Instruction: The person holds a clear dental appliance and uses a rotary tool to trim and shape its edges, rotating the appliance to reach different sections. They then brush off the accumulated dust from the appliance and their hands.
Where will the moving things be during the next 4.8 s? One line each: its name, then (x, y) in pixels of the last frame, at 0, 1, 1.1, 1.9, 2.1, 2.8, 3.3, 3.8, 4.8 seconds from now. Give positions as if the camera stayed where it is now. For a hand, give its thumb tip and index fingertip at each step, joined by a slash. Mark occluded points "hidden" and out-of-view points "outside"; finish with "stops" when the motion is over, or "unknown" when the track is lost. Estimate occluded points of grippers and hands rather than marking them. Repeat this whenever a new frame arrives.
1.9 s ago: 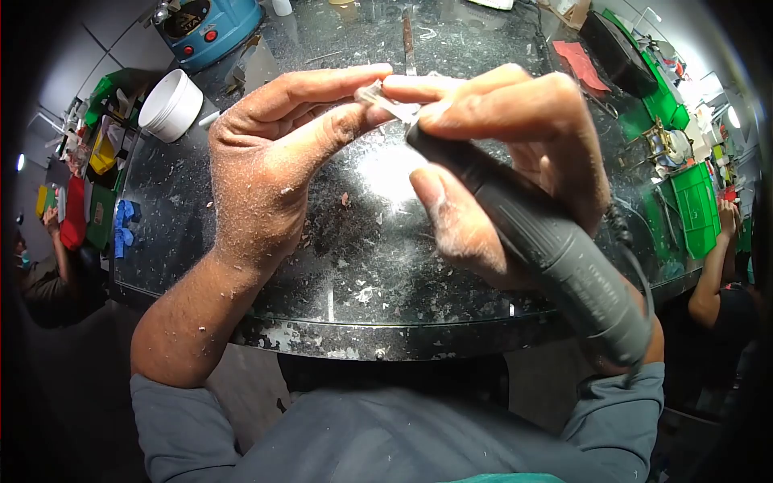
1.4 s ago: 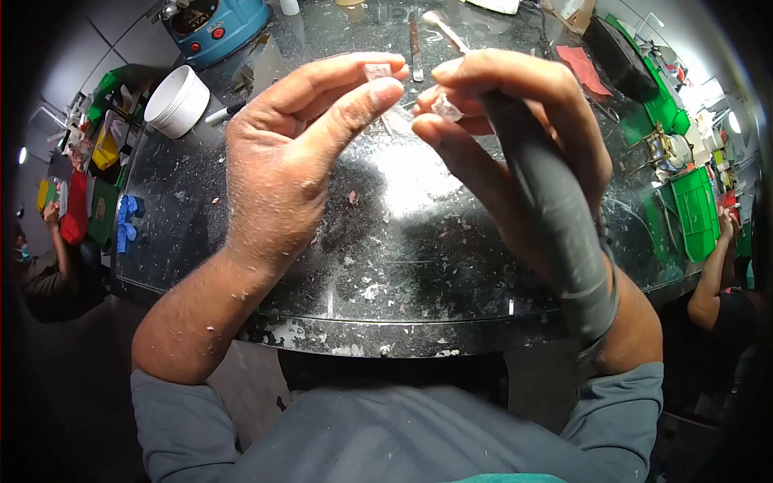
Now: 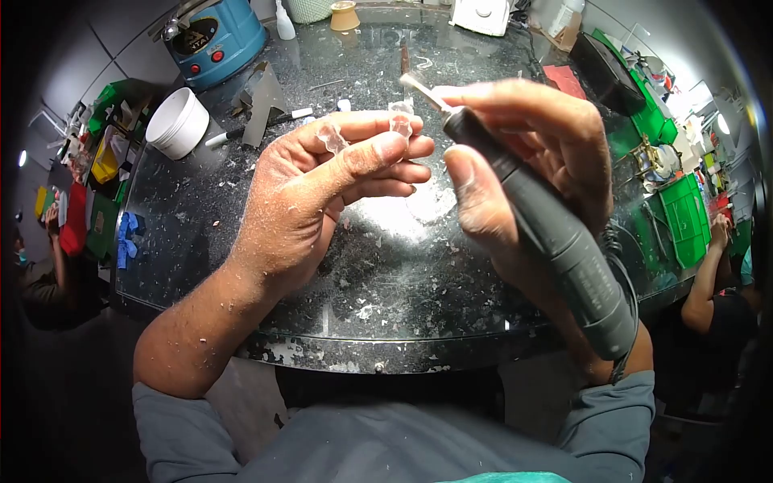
clear dental appliance: (399, 126) (395, 125) (395, 122) (388, 132) (385, 134) (383, 144) (383, 140) (374, 135) (382, 125)
dark gray rotary tool: (550, 221) (526, 244) (519, 251) (515, 249) (510, 255) (505, 260) (499, 264) (497, 254) (520, 187)
left hand: (383, 140)/(405, 119) (382, 151)/(391, 118) (387, 145)/(396, 111) (394, 157)/(386, 119) (390, 163)/(383, 126) (384, 159)/(374, 131) (386, 163)/(369, 129) (382, 159)/(366, 130) (365, 131)/(354, 93)
right hand: (455, 161)/(489, 89) (432, 189)/(468, 134) (425, 196)/(454, 148) (421, 194)/(464, 138) (417, 197)/(454, 144) (415, 206)/(438, 156) (408, 202)/(445, 149) (408, 203)/(437, 146) (401, 174)/(414, 120)

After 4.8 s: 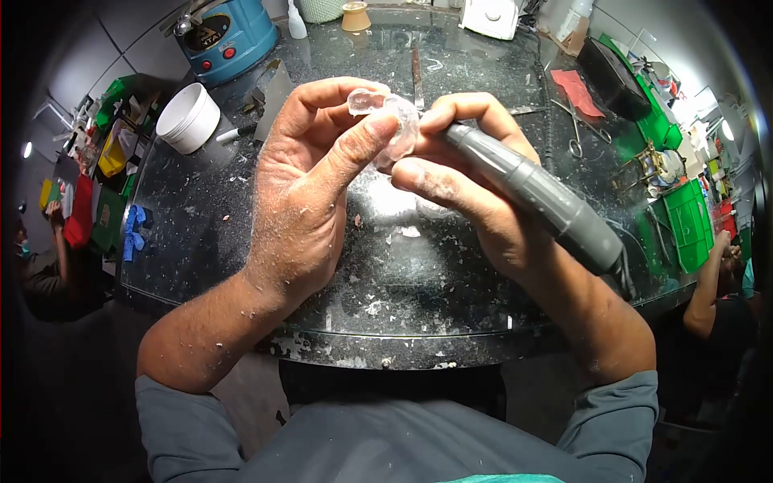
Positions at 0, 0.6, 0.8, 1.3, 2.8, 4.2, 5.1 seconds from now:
clear dental appliance: (401, 124) (409, 115) (427, 120) (413, 136) (413, 147) (411, 130) (408, 122)
dark gray rotary tool: (531, 187) (559, 182) (571, 165) (561, 183) (562, 165) (532, 225) (526, 227)
left hand: (384, 129)/(374, 92) (358, 102)/(393, 99) (384, 122)/(413, 115) (385, 124)/(407, 128) (361, 120)/(420, 126) (392, 140)/(422, 115) (391, 145)/(422, 117)
right hand: (418, 171)/(431, 120) (459, 129)/(475, 88) (479, 113)/(487, 76) (456, 135)/(464, 96) (457, 127)/(469, 87) (445, 154)/(459, 113) (430, 187)/(451, 127)

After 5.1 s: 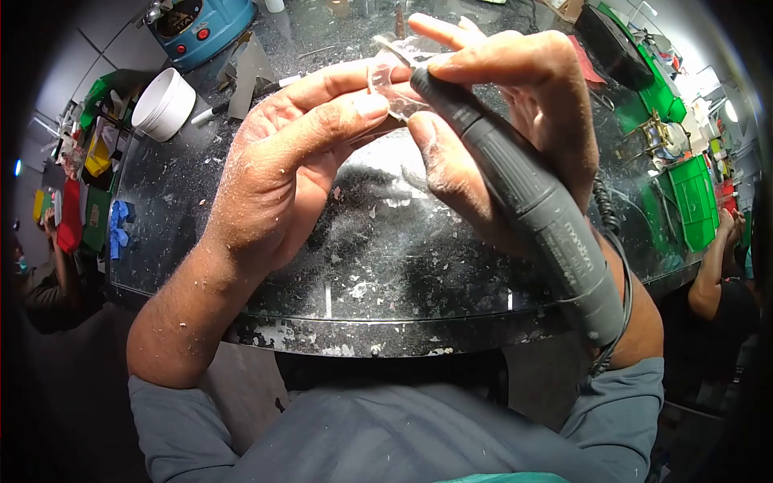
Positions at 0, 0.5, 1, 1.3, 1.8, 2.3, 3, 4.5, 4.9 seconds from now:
clear dental appliance: (380, 76) (380, 79) (383, 79) (382, 81) (379, 79) (377, 75) (399, 82) (379, 63) (384, 64)
dark gray rotary tool: (529, 193) (532, 195) (535, 194) (536, 204) (539, 200) (558, 198) (575, 142) (562, 182) (559, 179)
left hand: (359, 101)/(399, 71) (357, 101)/(393, 72) (370, 108)/(398, 65) (367, 107)/(391, 65) (377, 117)/(389, 61) (376, 111)/(383, 55) (383, 121)/(392, 74) (347, 91)/(380, 61) (358, 99)/(377, 57)
right hand: (407, 148)/(429, 73) (404, 147)/(426, 81) (431, 105)/(457, 54) (410, 110)/(439, 59) (428, 120)/(448, 51) (444, 150)/(487, 75) (451, 73)/(468, 10) (458, 121)/(480, 57) (452, 97)/(491, 24)

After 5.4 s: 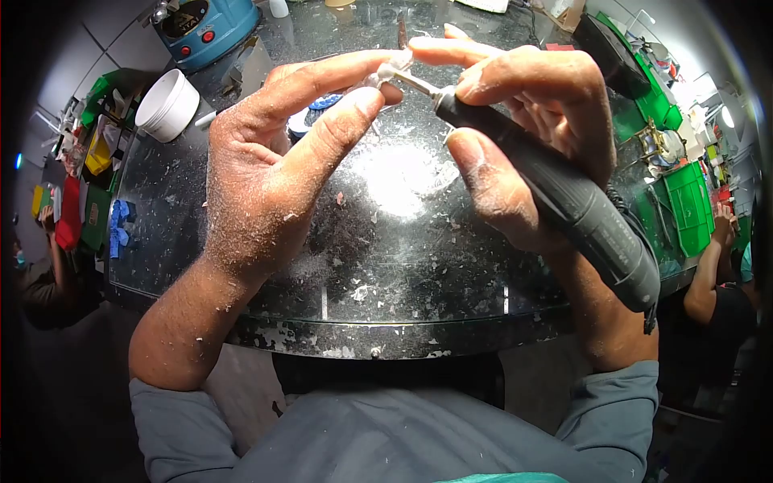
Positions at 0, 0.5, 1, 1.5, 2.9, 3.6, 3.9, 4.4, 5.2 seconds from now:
clear dental appliance: (389, 71) (395, 71) (398, 87) (391, 87) (389, 73) (377, 74) (380, 73) (379, 70) (375, 69)
dark gray rotary tool: (558, 187) (572, 190) (546, 196) (528, 209) (515, 228) (517, 234) (519, 234) (514, 234) (516, 240)
left hand: (364, 110)/(381, 65) (362, 104)/(379, 59) (381, 121)/(399, 94) (375, 119)/(401, 94) (380, 120)/(370, 88) (371, 127)/(354, 102) (372, 129)/(350, 103) (373, 130)/(359, 102) (376, 139)/(353, 103)
right hand: (453, 132)/(479, 67) (469, 142)/(493, 84) (443, 135)/(465, 82) (425, 133)/(452, 88) (421, 165)/(441, 104) (422, 171)/(445, 109) (421, 168)/(441, 108) (409, 179)/(433, 112) (418, 182)/(439, 120)

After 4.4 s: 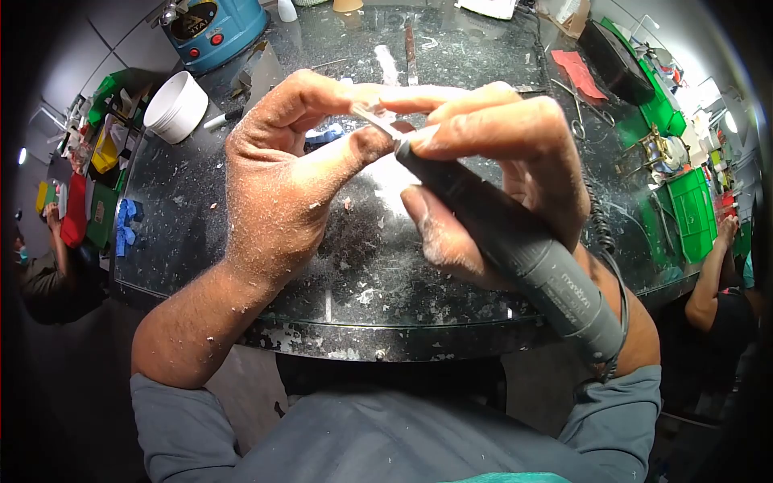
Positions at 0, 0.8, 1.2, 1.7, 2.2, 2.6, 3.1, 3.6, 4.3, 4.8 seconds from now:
dark gray rotary tool: (517, 242) (518, 247) (516, 248) (511, 246) (506, 250) (504, 253) (529, 215) (546, 209) (501, 238) (492, 240)
left hand: (382, 138)/(368, 111) (385, 147)/(363, 112) (387, 145)/(360, 112) (376, 135)/(346, 111) (369, 137)/(355, 116) (378, 135)/(358, 113) (373, 115)/(365, 90) (374, 119)/(356, 88) (374, 129)/(354, 98) (365, 118)/(357, 93)
right hand: (417, 187)/(441, 124) (425, 190)/(446, 131) (421, 186)/(454, 121) (402, 203)/(427, 147) (416, 191)/(435, 123) (410, 192)/(438, 131) (436, 157)/(454, 102) (445, 149)/(466, 96) (396, 190)/(428, 119) (383, 202)/(419, 133)

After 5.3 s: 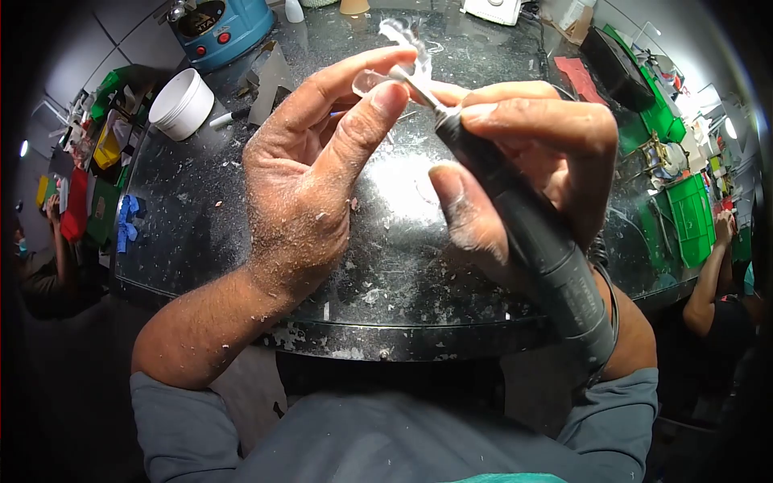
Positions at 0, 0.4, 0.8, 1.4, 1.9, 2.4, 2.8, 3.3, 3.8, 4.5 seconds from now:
clear dental appliance: (418, 66) (418, 71) (390, 83) (404, 104) (398, 99) (414, 81) (404, 79) (400, 78) (432, 95) (413, 99)
dark gray rotary tool: (534, 227) (537, 220) (543, 203) (529, 227) (525, 237) (525, 243) (527, 245) (528, 248) (594, 190) (608, 212)
left hand: (387, 103)/(399, 55) (365, 88)/(397, 70) (373, 97)/(385, 73) (408, 135)/(401, 100) (395, 133)/(395, 97) (381, 127)/(383, 99) (379, 132)/(385, 106) (374, 133)/(379, 103) (396, 136)/(397, 94) (403, 120)/(418, 70)
right hand: (427, 186)/(501, 102) (441, 166)/(506, 94) (455, 142)/(497, 79) (435, 170)/(501, 104) (419, 182)/(463, 119) (429, 182)/(476, 122) (428, 187)/(476, 124) (429, 190)/(471, 129) (498, 88)/(532, 37) (509, 125)/(491, 64)

